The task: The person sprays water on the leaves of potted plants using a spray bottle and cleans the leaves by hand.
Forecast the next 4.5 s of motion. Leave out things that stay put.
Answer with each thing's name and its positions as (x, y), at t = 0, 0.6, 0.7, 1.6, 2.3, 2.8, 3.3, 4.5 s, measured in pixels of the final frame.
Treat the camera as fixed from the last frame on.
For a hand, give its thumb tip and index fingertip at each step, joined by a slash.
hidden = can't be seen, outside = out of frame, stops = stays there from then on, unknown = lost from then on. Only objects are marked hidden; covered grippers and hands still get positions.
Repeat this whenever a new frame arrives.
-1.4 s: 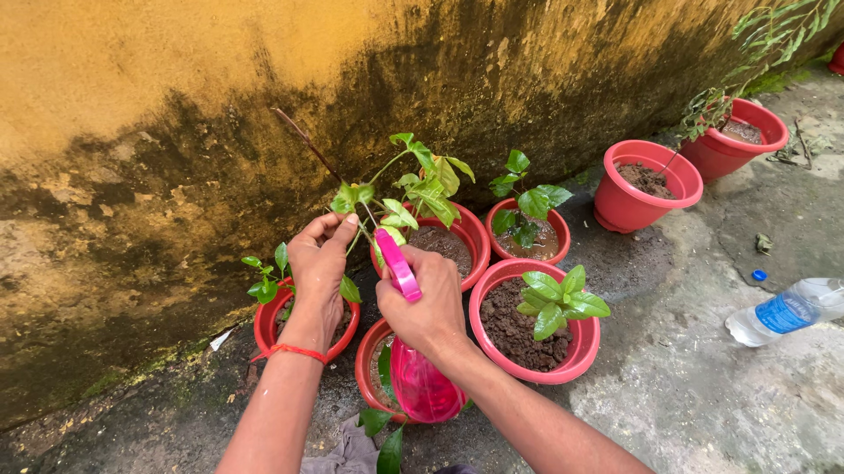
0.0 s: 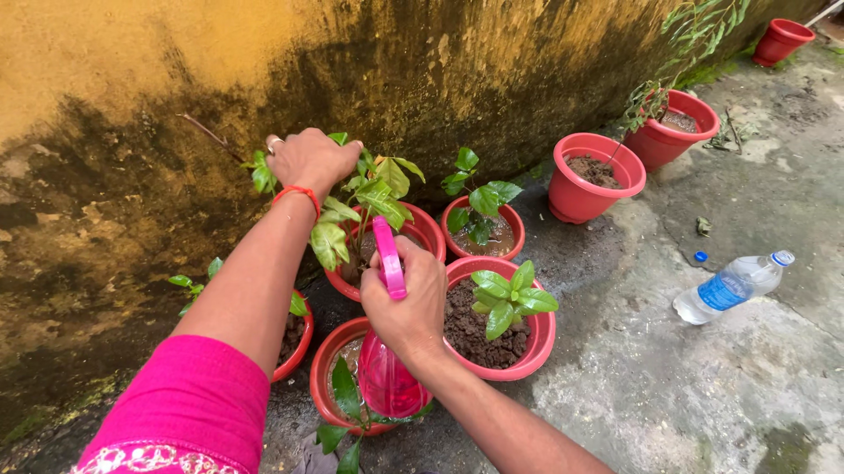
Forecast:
pink spray bottle: (388, 358) (377, 366) (372, 369) (363, 367) (374, 363) (389, 364) (411, 362) (438, 396)
left hand: (358, 145)/(321, 156) (332, 177)/(325, 181) (327, 179)/(320, 181) (322, 192)/(320, 187) (321, 195)/(319, 184) (317, 185)/(315, 170) (330, 190)/(329, 176) (344, 390)/(323, 377)
right hand: (376, 269)/(378, 270) (358, 275)/(362, 281) (350, 281)/(353, 285) (339, 278)/(344, 281) (358, 271)/(359, 275) (378, 275)/(377, 281) (394, 274)/(394, 278) (392, 333)/(395, 330)

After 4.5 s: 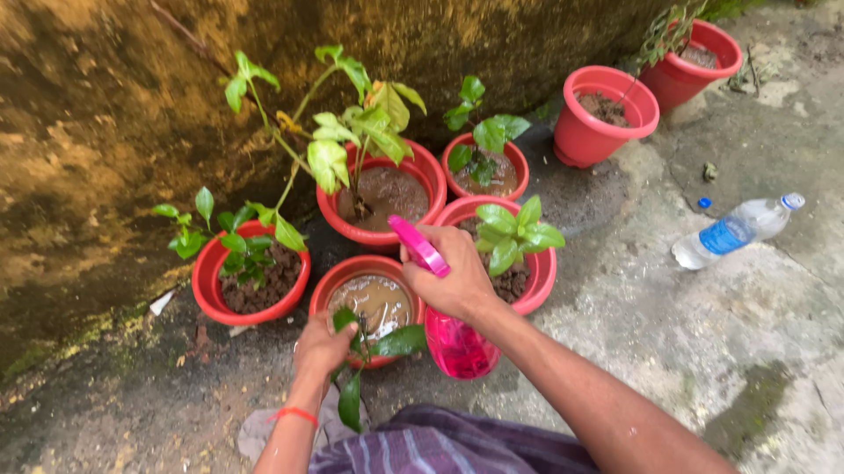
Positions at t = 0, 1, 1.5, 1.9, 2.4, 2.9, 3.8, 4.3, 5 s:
pink spray bottle: (455, 329) (474, 354) (472, 345) (477, 342) (480, 332) (484, 334) (501, 343) (498, 337) (490, 342)
left hand: (353, 327)/(331, 316) (351, 289)/(349, 283) (350, 287)/(348, 281) (346, 283)/(345, 279) (353, 288)/(330, 270) (409, 338)/(393, 328) (390, 297)/(383, 304) (372, 289)/(373, 295) (310, 345)/(294, 376)
right hand: (409, 266)/(412, 263) (410, 318)/(413, 321) (408, 303)/(410, 306) (414, 300)/(418, 303) (425, 280)/(427, 282) (429, 282)/(432, 285) (434, 302)/(440, 308) (440, 299)/(441, 302) (426, 304)/(421, 297)

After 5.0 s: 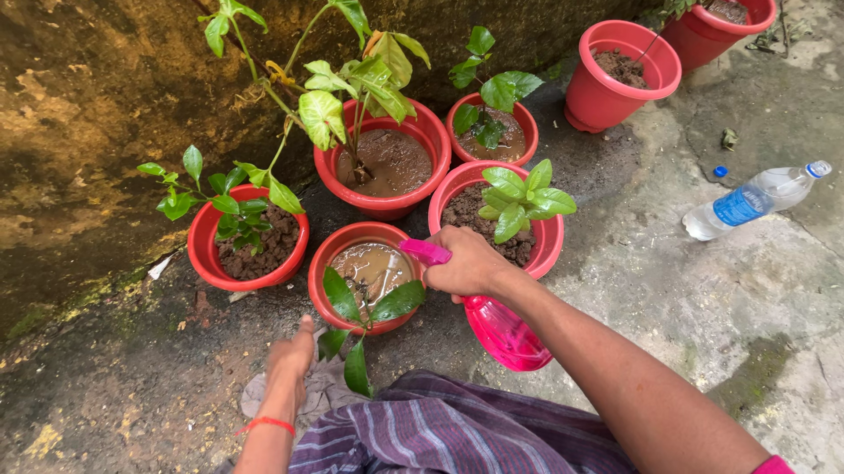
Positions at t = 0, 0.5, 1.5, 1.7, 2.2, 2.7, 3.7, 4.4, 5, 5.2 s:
pink spray bottle: (493, 317) (481, 328) (471, 325) (476, 322) (477, 323) (487, 330) (521, 294) (541, 305) (555, 349) (553, 347)
left hand: (307, 314)/(292, 343) (317, 301)/(306, 296) (327, 285)/(325, 278) (340, 294)/(339, 292) (366, 317)/(353, 294) (363, 278)/(353, 266) (393, 291)/(360, 289) (490, 225)/(471, 225) (494, 221)/(504, 217) (495, 218)/(504, 216)
right hand: (428, 276)/(422, 269) (413, 297)/(412, 300) (398, 293)/(399, 295) (404, 293)/(405, 295) (403, 291)/(403, 292) (420, 319)/(429, 318) (475, 228)/(476, 226) (528, 221)/(522, 223) (537, 265)/(530, 266) (539, 265)/(530, 268)

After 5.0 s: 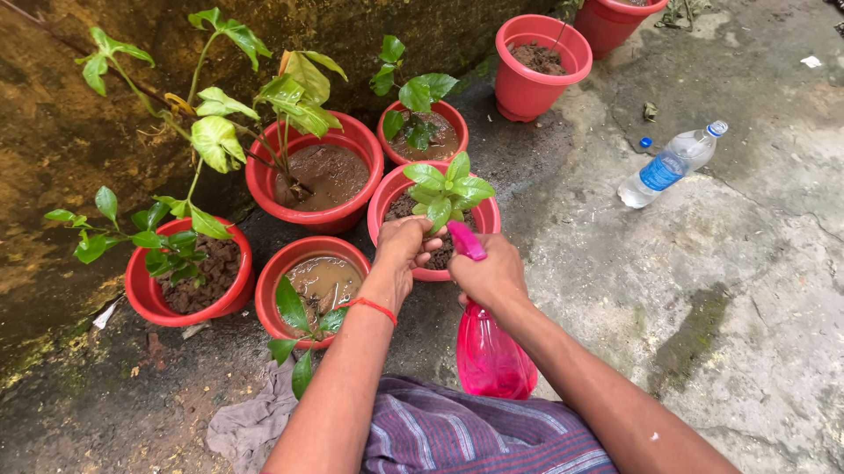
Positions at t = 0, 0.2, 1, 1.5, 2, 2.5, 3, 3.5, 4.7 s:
pink spray bottle: (488, 337) (487, 336) (486, 334) (488, 333) (494, 330) (484, 331) (481, 320) stops
left hand: (423, 222)/(434, 217) (424, 219)/(434, 216) (421, 196)/(430, 194) (423, 196)/(430, 196) (421, 193)/(427, 197) (418, 194)/(419, 198) (430, 218)/(429, 222) (394, 184)/(402, 185) (392, 168)/(414, 182)
right hand: (460, 259)/(456, 261) (463, 259)/(457, 263) (467, 263)/(463, 272) (466, 261)/(462, 271) (483, 259)/(476, 266) (460, 257)/(456, 263) (462, 240)/(458, 249) (450, 246)/(449, 253) (451, 242)/(452, 245)

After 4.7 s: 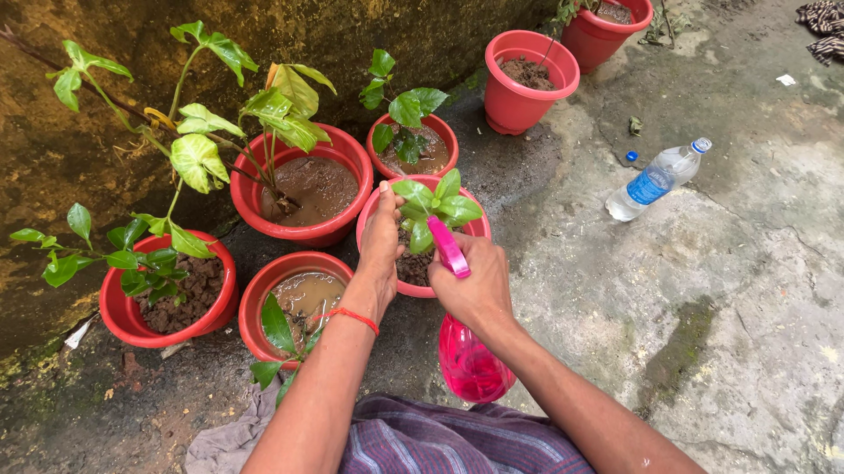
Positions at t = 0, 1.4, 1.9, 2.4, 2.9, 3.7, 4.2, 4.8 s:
pink spray bottle: (470, 342) (481, 346) (478, 340) (464, 335) (446, 320) (385, 220) (396, 221) (403, 230)
left hand: (382, 185)/(404, 199) (398, 193)/(409, 193) (399, 207)/(406, 207) (402, 203)/(412, 202) (398, 188)/(408, 198) (350, 146)/(358, 164) (369, 144)/(370, 143) (381, 130)/(382, 127)
right hand: (441, 262)/(443, 266) (465, 268)/(459, 275) (459, 258)/(456, 264) (447, 254)/(443, 257) (430, 222)/(434, 232) (389, 118)/(397, 125) (409, 151)/(412, 151) (402, 165)/(407, 172)

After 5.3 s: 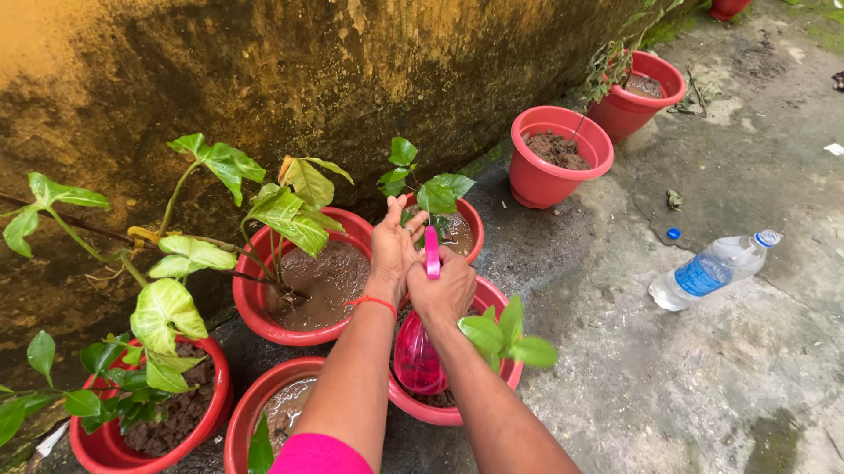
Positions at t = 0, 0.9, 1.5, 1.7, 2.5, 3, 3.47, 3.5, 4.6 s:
pink spray bottle: (418, 342) (428, 333) (431, 336) (431, 334) (423, 354) (412, 347) (407, 333) (408, 332) (413, 320)
left hand: (388, 200)/(406, 197) (355, 199)/(390, 195) (357, 198)/(388, 196) (368, 191)/(402, 190) (360, 211)/(383, 217) (359, 201)/(381, 208) (371, 187)/(397, 193) (370, 186)/(397, 191) (361, 194)/(404, 194)
right hand: (422, 262)/(423, 263) (441, 258)/(442, 263) (445, 260)/(447, 261) (442, 260)/(445, 264) (427, 276)/(424, 279) (409, 268)/(409, 265) (420, 249)/(424, 253) (422, 248)/(425, 251) (410, 226)/(412, 225)

